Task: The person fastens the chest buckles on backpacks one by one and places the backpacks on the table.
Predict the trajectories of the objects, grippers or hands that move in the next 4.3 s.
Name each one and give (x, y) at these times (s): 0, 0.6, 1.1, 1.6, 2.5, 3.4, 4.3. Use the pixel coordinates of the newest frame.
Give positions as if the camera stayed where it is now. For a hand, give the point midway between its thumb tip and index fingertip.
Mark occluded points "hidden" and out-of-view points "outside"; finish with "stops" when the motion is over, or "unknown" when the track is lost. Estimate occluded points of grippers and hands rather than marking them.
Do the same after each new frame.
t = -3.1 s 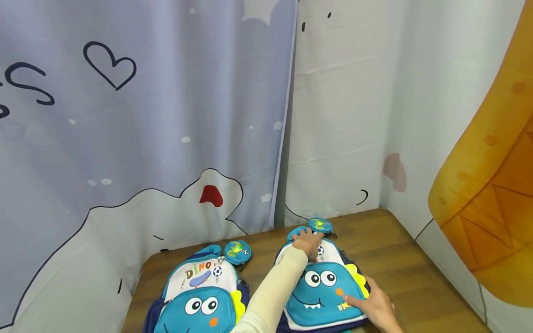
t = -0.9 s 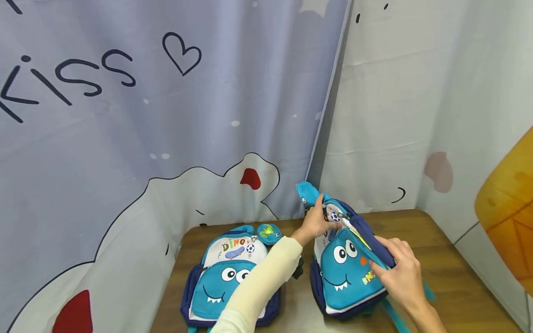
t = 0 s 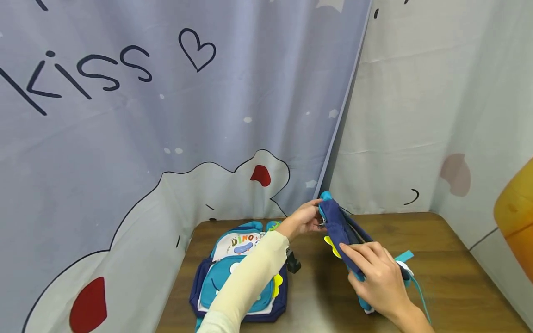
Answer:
larger blue dinosaur backpack: (356, 254) (345, 262) (345, 267) (346, 271) (346, 271) (348, 272) (342, 270)
left hand: (321, 204) (317, 214) (312, 228) (310, 240) (312, 235) (343, 251) (369, 277)
right hand: (342, 253) (309, 283) (298, 292) (297, 303) (310, 286) (359, 262) (367, 267)

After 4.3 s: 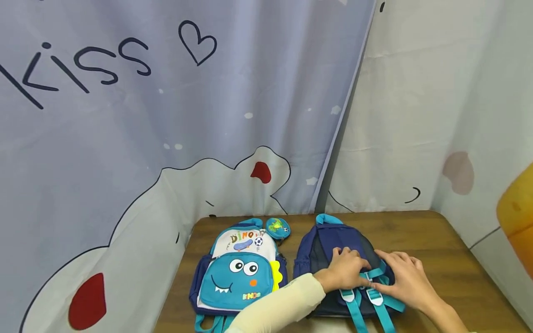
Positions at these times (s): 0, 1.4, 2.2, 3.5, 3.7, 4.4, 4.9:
left hand: (369, 275) (344, 269) (335, 271) (339, 270) stops
right hand: (367, 265) (353, 282) (352, 286) (350, 272) stops

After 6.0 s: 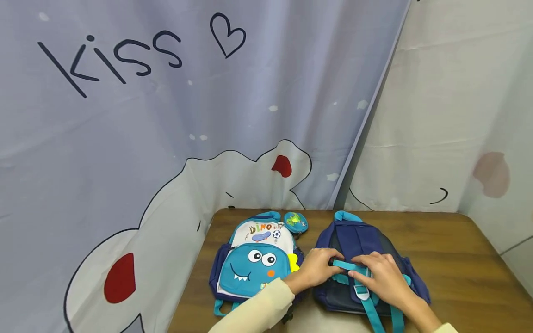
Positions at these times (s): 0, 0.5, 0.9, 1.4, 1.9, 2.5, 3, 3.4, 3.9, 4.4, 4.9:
smaller blue dinosaur backpack: (258, 262) (258, 262) (258, 262) (259, 260) (256, 258) (258, 262) (261, 257) (265, 252) (269, 251) (276, 250) (275, 246)
left hand: (340, 261) (298, 242) (289, 242) (285, 238) (284, 236) (284, 232) (280, 223) (276, 214) (269, 206) (263, 202) (254, 207)
right hand: (344, 266) (313, 265) (300, 267) (290, 268) (287, 279) (288, 272) (286, 261) (276, 258) (273, 251) (267, 250) (257, 256)

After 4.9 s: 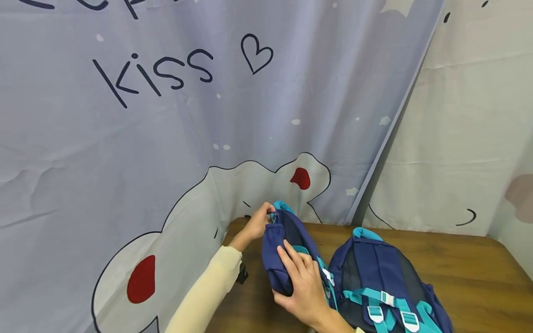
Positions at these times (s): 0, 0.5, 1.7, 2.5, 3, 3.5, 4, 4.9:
smaller blue dinosaur backpack: (292, 258) (283, 259) (282, 271) stops
left hand: (271, 218) (266, 218) (257, 243) (277, 242) (304, 271) (302, 269) (291, 258) (275, 262)
right hand: (274, 267) (273, 275) (259, 302) (290, 277) (301, 273) (307, 267) (297, 272) (283, 283)

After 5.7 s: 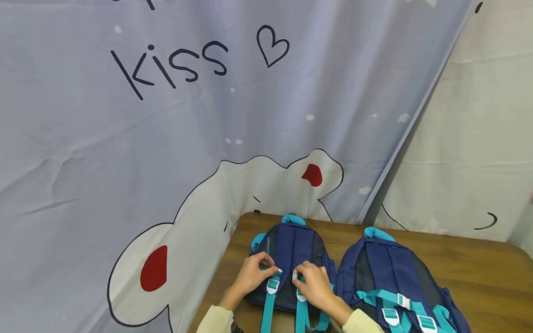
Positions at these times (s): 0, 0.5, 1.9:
left hand: (273, 265) (279, 263) (289, 266)
right hand: (290, 276) (297, 261) (293, 261)

